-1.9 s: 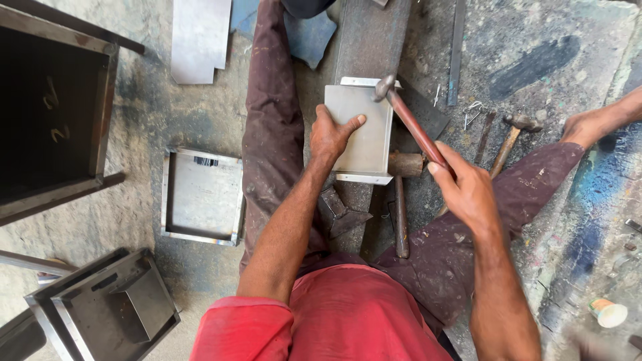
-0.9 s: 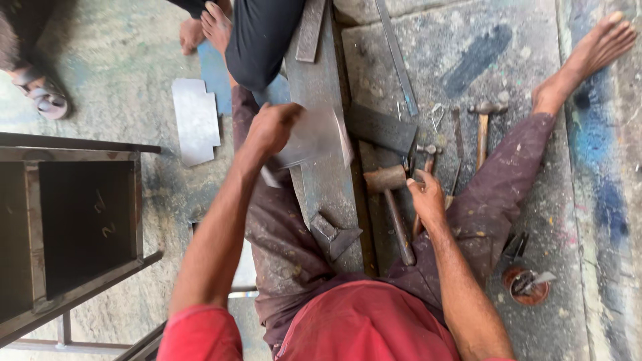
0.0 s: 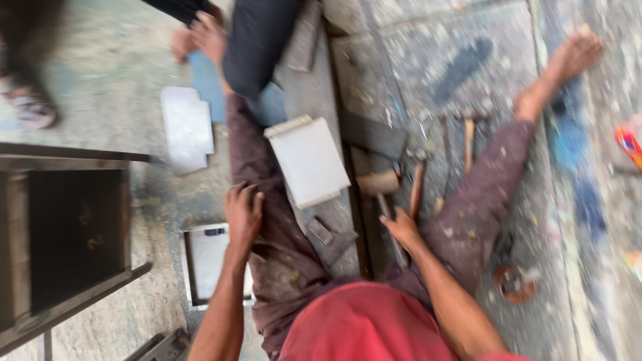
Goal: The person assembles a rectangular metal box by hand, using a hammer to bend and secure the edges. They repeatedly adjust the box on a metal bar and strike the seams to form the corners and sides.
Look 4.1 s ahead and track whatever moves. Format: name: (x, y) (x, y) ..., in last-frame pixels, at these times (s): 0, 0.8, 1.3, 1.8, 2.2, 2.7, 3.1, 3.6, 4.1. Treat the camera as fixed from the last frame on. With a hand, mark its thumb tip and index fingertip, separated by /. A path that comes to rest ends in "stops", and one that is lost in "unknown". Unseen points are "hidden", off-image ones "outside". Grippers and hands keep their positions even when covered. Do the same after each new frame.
wooden mallet: (384, 203) (382, 194) (381, 191) stops
short rectangular steel block: (304, 38) (304, 38) (301, 44) (314, 41) (370, 91) stops
long flat steel strip: (386, 62) (386, 62) (386, 62) (386, 62) (386, 62) (369, 19) (367, 33) (361, 85) (351, 103)
left hand: (261, 191)/(256, 182) (261, 195)/(256, 189) (262, 196)/(255, 189) (258, 200)/(251, 194) (252, 204)/(245, 198) (249, 205)/(242, 199) (260, 194)/(252, 186) (302, 170)/(273, 156) (285, 150)/(282, 141)
right hand: (374, 209)/(393, 196) (381, 170)/(386, 165) (287, 64)/(316, 49) (308, 77)/(330, 60) (359, 109)/(378, 105) (387, 99)/(401, 85) (386, 114)/(396, 112) (381, 200)/(385, 202) (377, 198)/(382, 197)

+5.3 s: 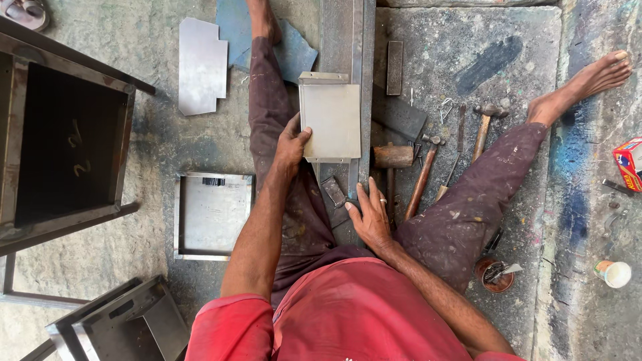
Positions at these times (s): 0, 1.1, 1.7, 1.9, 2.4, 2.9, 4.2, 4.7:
wide-blade steel chisel: (338, 198) (337, 200) (330, 201) (305, 193) (287, 177) (304, 141) (336, 120) (337, 112)
left hand: (315, 124)/(306, 104) (334, 191)/(319, 195) (325, 195)/(325, 201) (298, 189)/(308, 185) (279, 178)/(286, 162) (306, 142)/(300, 126) (345, 132)/(340, 103) (349, 122)/(342, 96)
right hand: (345, 201)/(357, 178) (350, 158)/(349, 141) (349, 158)/(347, 142) (351, 158)/(348, 143) (351, 159)/(349, 143) (351, 160)/(348, 144) (351, 168)/(351, 152) (351, 169)/(351, 153)

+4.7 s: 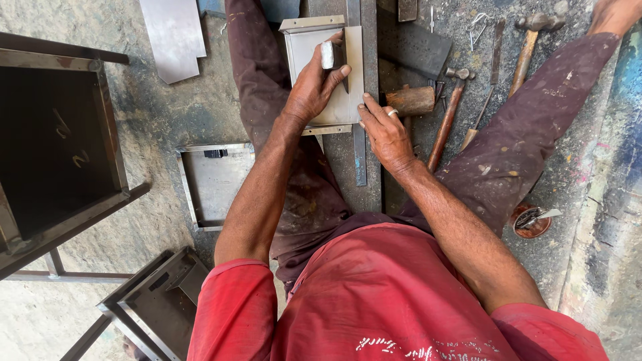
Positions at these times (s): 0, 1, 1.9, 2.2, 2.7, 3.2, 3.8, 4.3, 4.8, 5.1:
large ball-peen hammer with tan handle: (526, 56) (526, 56) (526, 56) (526, 56) (523, 65) (529, 59) (463, 114) outside (453, 128) (431, 172)
wide-blade steel chisel: (333, 58) (336, 58) (338, 59) (335, 59) (327, 66) (336, 63) (350, 45) (354, 42) (350, 42) (342, 42)
left hand: (352, 66)/(340, 31) (355, 67)/(343, 30) (355, 69)/(344, 34) (351, 71)/(340, 33) (346, 79)/(334, 39) (352, 74)/(339, 35) (362, 60)/(349, 23) (363, 59)/(351, 20) (364, 59)/(352, 23) (358, 58)/(346, 34)
right hand: (361, 122)/(359, 104) (361, 122)/(359, 105) (363, 125)/(360, 109) (364, 125)/(365, 103) (488, 96)/(523, 94) (505, 80)/(511, 79) (456, 158)/(481, 115) outside (451, 150)/(464, 114) (435, 181)/(434, 156)

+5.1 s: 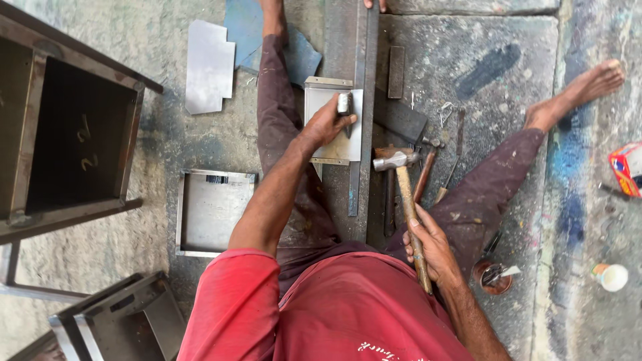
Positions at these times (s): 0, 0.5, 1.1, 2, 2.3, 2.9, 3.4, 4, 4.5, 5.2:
large ball-peen hammer with tan handle: (409, 213) (394, 221) (393, 221) (395, 223) (395, 222) (397, 222) (492, 155) (421, 175) (405, 223) (411, 147)
wide-blade steel chisel: (345, 105) (337, 127) (334, 132) (335, 133) (336, 133) (340, 132) (351, 125) (355, 126) (352, 127) (351, 132)
left hand: (356, 118)/(348, 101) (351, 140)/(344, 119) (349, 146)/(343, 125) (349, 147)/(342, 129) (350, 148)/(343, 130) (353, 146)/(348, 125) (359, 139)/(353, 122) (362, 140)/(357, 119) (359, 141)/(353, 125) (361, 146)/(358, 122)
right hand: (412, 222)/(411, 204) (398, 228)/(396, 211) (397, 230)/(394, 213) (397, 230)/(395, 215) (397, 231)/(394, 215) (398, 229)/(397, 212) (480, 213)/(502, 174) (421, 197)/(429, 169) (407, 231)/(408, 210) (421, 185)/(433, 151)

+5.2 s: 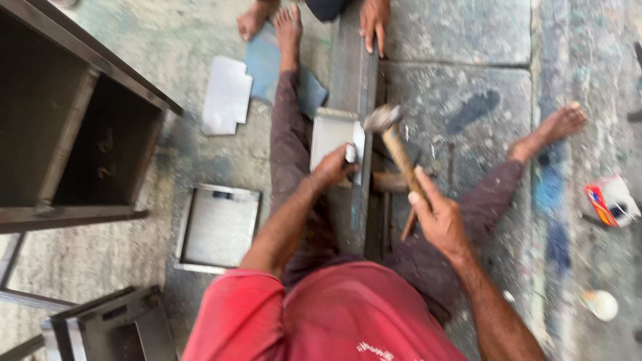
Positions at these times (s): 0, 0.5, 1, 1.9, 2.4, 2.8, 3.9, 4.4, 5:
flanged sheet metal panel: (336, 143) (336, 143) (336, 143) (336, 143) (336, 143) (336, 143) (340, 155) (355, 132) (348, 153)
large ball-peen hammer with tan handle: (403, 163) (588, 194) (427, 144) (413, 169) (436, 237) (448, 258) (449, 261) (448, 255) (445, 251)
wide-blade steel chisel: (350, 155) (352, 135) (355, 132) (357, 151) (357, 150) (363, 224) (403, 204) stops
left hand: (359, 168)/(357, 147) (359, 148)/(354, 132) (359, 146)/(355, 127) (360, 163)/(356, 142) (367, 160)/(354, 143) (372, 226)/(353, 213) (340, 126)/(352, 111) (323, 113)/(316, 104) (330, 125)/(325, 119)
right hand: (413, 199)/(422, 169) (586, 204)/(593, 174) (429, 178)/(434, 150) (411, 203)/(425, 174) (432, 253)/(442, 233) (442, 269)/(452, 253) (441, 269)/(451, 255) (438, 263)/(449, 249) (436, 261)/(449, 243)

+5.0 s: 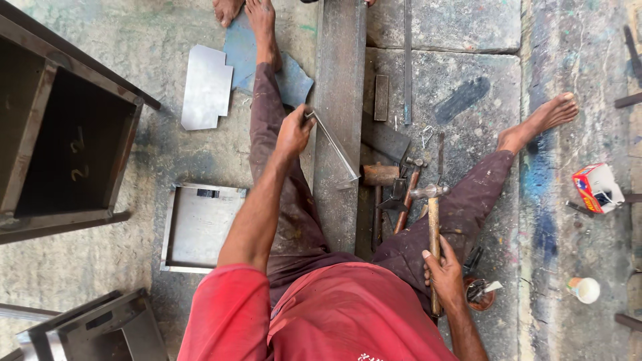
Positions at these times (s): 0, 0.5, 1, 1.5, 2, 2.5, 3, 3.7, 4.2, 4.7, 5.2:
flanged sheet metal panel: (335, 148) (346, 146) (349, 150) (346, 150) (347, 150) (343, 149) (344, 146) (348, 154) stops
large ball-peen hammer with tan handle: (434, 244) (429, 236) (383, 158) (389, 141) (409, 147) (395, 177) (385, 192) (389, 172) (406, 151) (373, 146) (386, 146)
left hand: (316, 119)/(311, 112) (340, 116)/(337, 108) (341, 117)/(333, 114) stops
right hand: (425, 255)/(438, 235) (423, 250)/(437, 230) (390, 184)/(396, 157) (399, 170)/(406, 140) (414, 186)/(422, 155) (407, 208)/(413, 179) (401, 224)/(401, 196) (403, 207)/(407, 180) (406, 183)/(414, 154) (388, 174)/(392, 145) (396, 180)/(400, 152)

